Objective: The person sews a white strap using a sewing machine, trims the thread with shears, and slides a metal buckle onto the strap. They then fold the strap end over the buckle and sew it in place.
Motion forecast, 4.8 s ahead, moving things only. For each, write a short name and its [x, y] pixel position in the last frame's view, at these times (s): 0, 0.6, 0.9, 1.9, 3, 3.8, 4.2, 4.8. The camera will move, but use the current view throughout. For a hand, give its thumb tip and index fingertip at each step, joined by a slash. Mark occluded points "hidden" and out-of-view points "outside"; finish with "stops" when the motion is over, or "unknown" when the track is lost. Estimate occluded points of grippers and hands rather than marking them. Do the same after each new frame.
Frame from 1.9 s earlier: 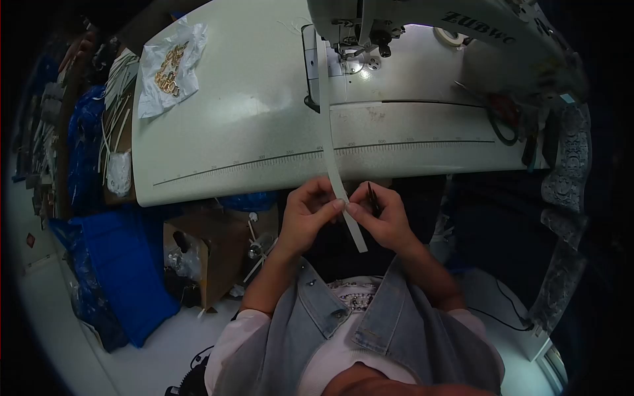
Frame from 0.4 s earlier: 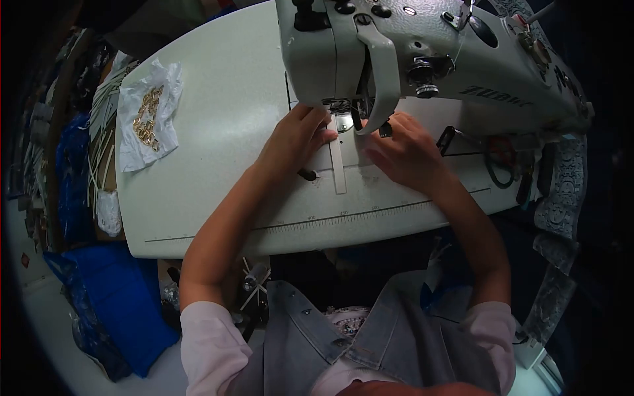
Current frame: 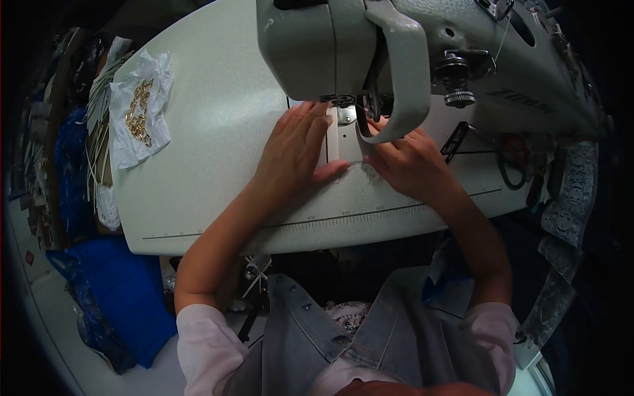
left hand: [343, 161]/[331, 118] [352, 161]/[348, 115] [351, 158]/[348, 115] [354, 154]/[348, 110] [356, 154]/[347, 112] [356, 155]/[348, 111] [326, 136]/[319, 117] [333, 144]/[327, 130]
right hand: [371, 159]/[369, 133] [383, 163]/[378, 137] unknown

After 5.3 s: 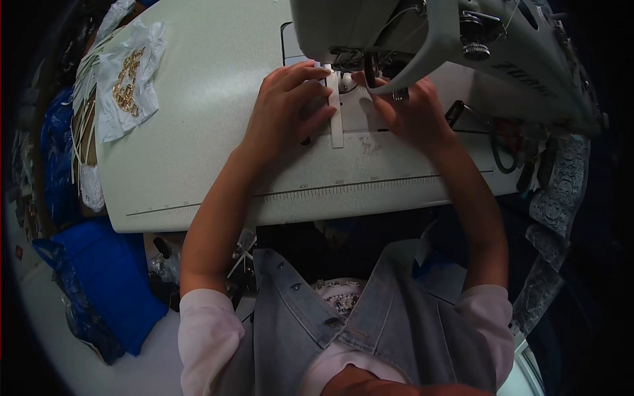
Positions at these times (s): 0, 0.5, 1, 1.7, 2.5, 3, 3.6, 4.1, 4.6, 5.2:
left hand: [330, 111]/[324, 96] [331, 110]/[325, 94] [334, 119]/[328, 92] [331, 129]/[332, 109] [331, 128]/[333, 106] [330, 124]/[333, 103] stops
right hand: [380, 97]/[360, 73] [378, 99]/[363, 84] [360, 103]/[365, 81] [367, 100]/[368, 84] [367, 97]/[366, 79] [367, 94]/[363, 77] [372, 99]/[375, 89] stops

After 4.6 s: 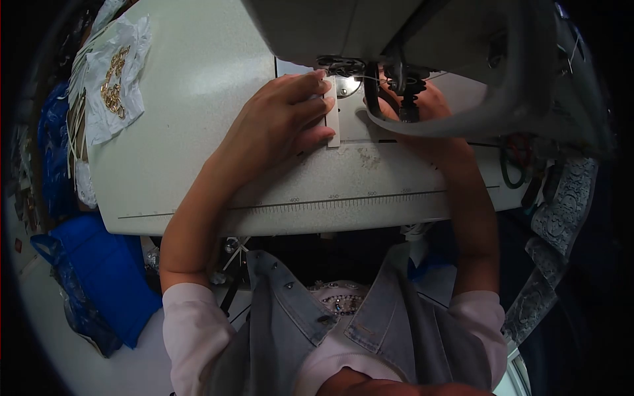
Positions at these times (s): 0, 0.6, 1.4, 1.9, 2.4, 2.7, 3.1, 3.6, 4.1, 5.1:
left hand: [326, 133]/[327, 105] [325, 132]/[327, 104] [330, 135]/[328, 105] [325, 143]/[330, 118] stops
right hand: [375, 104]/[380, 92] [375, 102]/[381, 92] [374, 101]/[383, 91] [375, 106]/[387, 95] [573, 155]/[579, 154] unknown

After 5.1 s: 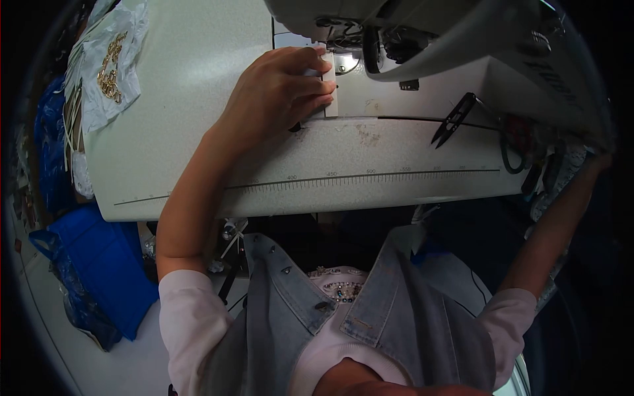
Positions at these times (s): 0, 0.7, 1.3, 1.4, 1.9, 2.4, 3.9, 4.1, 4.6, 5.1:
white strap: [330, 79] [318, 90] [318, 90] [318, 90] [318, 90] [330, 86] [340, 86] [338, 83] [346, 95] hidden
gold metal buckle: hidden hidden [116, 105] [119, 100] [153, 91] [337, 121] [332, 71] [329, 60] hidden hidden
left hand: [330, 101]/[327, 92] [118, 74]/[115, 73] [127, 95]/[124, 96] [126, 95]/[122, 96] [155, 98]/[150, 95] [318, 118]/[326, 87] [315, 84]/[324, 71] [324, 68]/[321, 55] [302, 57]/[300, 55] [316, 63]/[311, 54]

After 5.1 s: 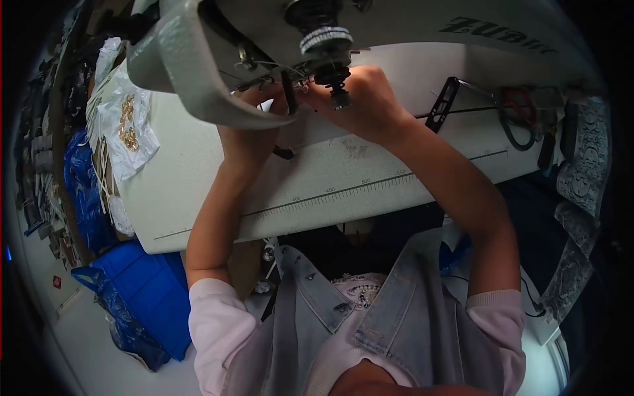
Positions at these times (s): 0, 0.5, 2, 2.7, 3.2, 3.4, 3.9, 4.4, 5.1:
white strap: hidden hidden [304, 99] [307, 99] [305, 117] [305, 125] [310, 83] [306, 86] [302, 104]
left hand: [289, 96]/[282, 89] [281, 96]/[276, 86] [297, 112]/[295, 106] [305, 111]/[305, 99] [298, 120]/[296, 112] [289, 116]/[293, 105] [295, 111]/[299, 103] [292, 113]/[298, 101] [283, 105]/[295, 98]
right hand: [313, 93]/[322, 93] [313, 87]/[313, 87] [344, 108]/[326, 94] [348, 104]/[322, 91] [337, 115]/[341, 107] [336, 130]/[337, 123] [337, 150]/[335, 140] [337, 146]/[328, 128] [336, 144]/[311, 116]

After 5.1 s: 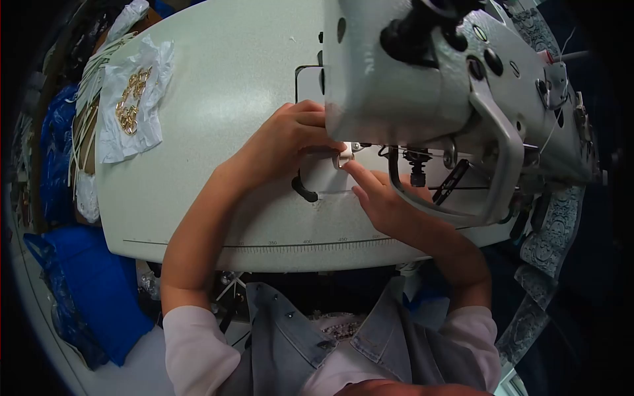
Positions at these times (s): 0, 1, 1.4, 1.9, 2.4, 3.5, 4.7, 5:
left hand: [327, 149]/[343, 147] [328, 157]/[349, 150] [332, 165]/[338, 145] [328, 165]/[336, 147] [324, 160]/[332, 150] [342, 165]/[340, 152] [339, 154]/[343, 143] [339, 154]/[342, 142]
right hand: [361, 198]/[348, 166] [382, 203]/[359, 174] [366, 197]/[362, 191] [359, 194]/[349, 162] [365, 198]/[362, 199] [372, 202]/[358, 189] [368, 196]/[355, 186] [366, 187]/[356, 164]

